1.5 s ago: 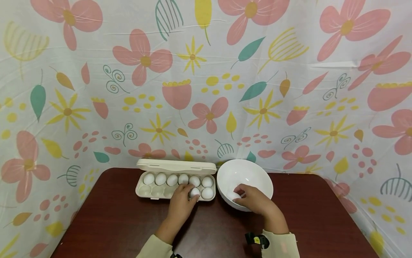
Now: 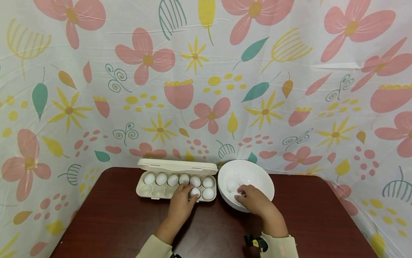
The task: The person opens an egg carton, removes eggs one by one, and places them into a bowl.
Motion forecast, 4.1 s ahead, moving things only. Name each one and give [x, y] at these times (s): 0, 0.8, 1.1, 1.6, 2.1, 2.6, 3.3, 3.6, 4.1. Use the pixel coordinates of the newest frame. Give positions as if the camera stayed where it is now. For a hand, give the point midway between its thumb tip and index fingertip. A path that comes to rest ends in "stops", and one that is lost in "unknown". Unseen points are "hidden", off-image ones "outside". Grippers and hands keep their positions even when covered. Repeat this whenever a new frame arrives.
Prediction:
white egg: [195, 193] [195, 190] [195, 188] [198, 188] [201, 188] [204, 190] [207, 191] stops
left hand: [203, 191] [202, 189] [203, 187] [206, 186] [208, 186] [211, 187] [214, 188] stops
right hand: [243, 196] [244, 192] [244, 185] [236, 184] [227, 188] [220, 191] [215, 193] stops

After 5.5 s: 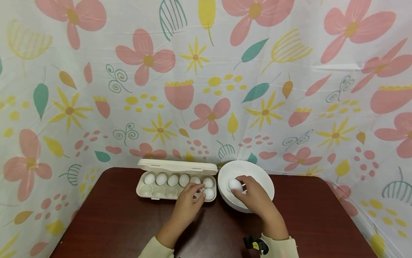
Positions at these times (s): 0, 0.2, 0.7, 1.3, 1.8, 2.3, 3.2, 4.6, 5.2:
white egg: [235, 186] [237, 188] [243, 192] [246, 199] [244, 201] [243, 202] [244, 201] [244, 202] hidden
left hand: [212, 189] [213, 189] [215, 191] [216, 193] [217, 193] [217, 193] [216, 192] [217, 185] [220, 184]
right hand: [240, 185] [242, 188] [248, 194] [252, 200] [251, 203] [250, 203] [252, 197] [245, 182] [232, 184]

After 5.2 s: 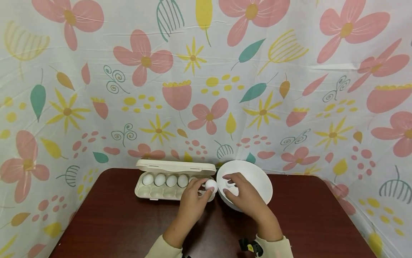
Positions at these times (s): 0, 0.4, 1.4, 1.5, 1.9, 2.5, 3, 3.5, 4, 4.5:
white egg: [210, 186] [213, 186] [217, 188] [217, 188] [219, 186] [224, 184] [228, 184] [231, 188] [233, 191] [232, 193]
left hand: [218, 184] [219, 184] [223, 185] [223, 185] [222, 184] [213, 184] [201, 183] [195, 182] stops
right hand: [230, 184] [223, 188] [220, 188] [220, 188] [222, 186] [228, 183] [233, 182] [236, 188] [238, 191] [236, 193]

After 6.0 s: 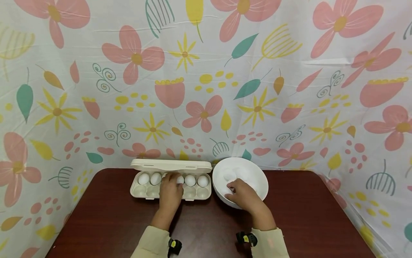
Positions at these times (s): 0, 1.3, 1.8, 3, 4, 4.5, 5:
white egg: [179, 180] [182, 184] [187, 188] [200, 193] [203, 191] [211, 187] [218, 184]
left hand: [188, 179] [191, 182] [195, 184] [207, 191] [206, 188] [197, 185] [189, 181]
right hand: [233, 192] [235, 180] [226, 181] [208, 193] [210, 192] [218, 187] [224, 185]

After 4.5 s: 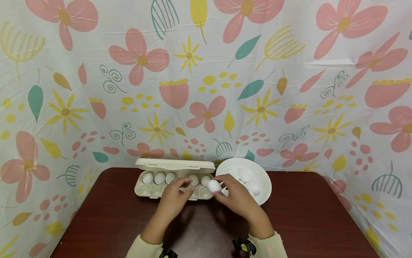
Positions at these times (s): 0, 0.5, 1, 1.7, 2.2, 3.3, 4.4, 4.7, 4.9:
white egg: [214, 186] [220, 184] [226, 185] [229, 190] [230, 193] [232, 195] [233, 195] [234, 194] hidden
left hand: [201, 185] [192, 180] [185, 177] [179, 174] stops
right hand: [221, 187] [227, 185] [232, 185] [235, 191] [236, 193] [237, 194] [237, 191] stops

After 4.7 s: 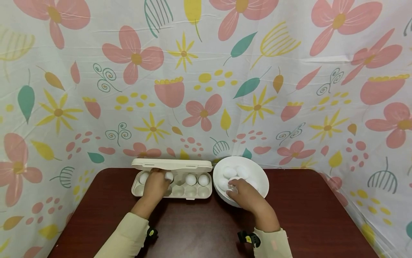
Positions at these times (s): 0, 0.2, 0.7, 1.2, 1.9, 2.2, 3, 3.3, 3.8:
white egg: [168, 176] [169, 176] [175, 180] [184, 183] [196, 191] [198, 193] [201, 193] [203, 191] [212, 186]
left hand: [176, 177] [178, 176] [183, 179] [192, 182] [204, 190] [206, 192] [205, 189] [197, 186] [184, 183]
right hand: [235, 188] [235, 186] [230, 182] [220, 184] [209, 192] [206, 193] [205, 194] [209, 192] [217, 187]

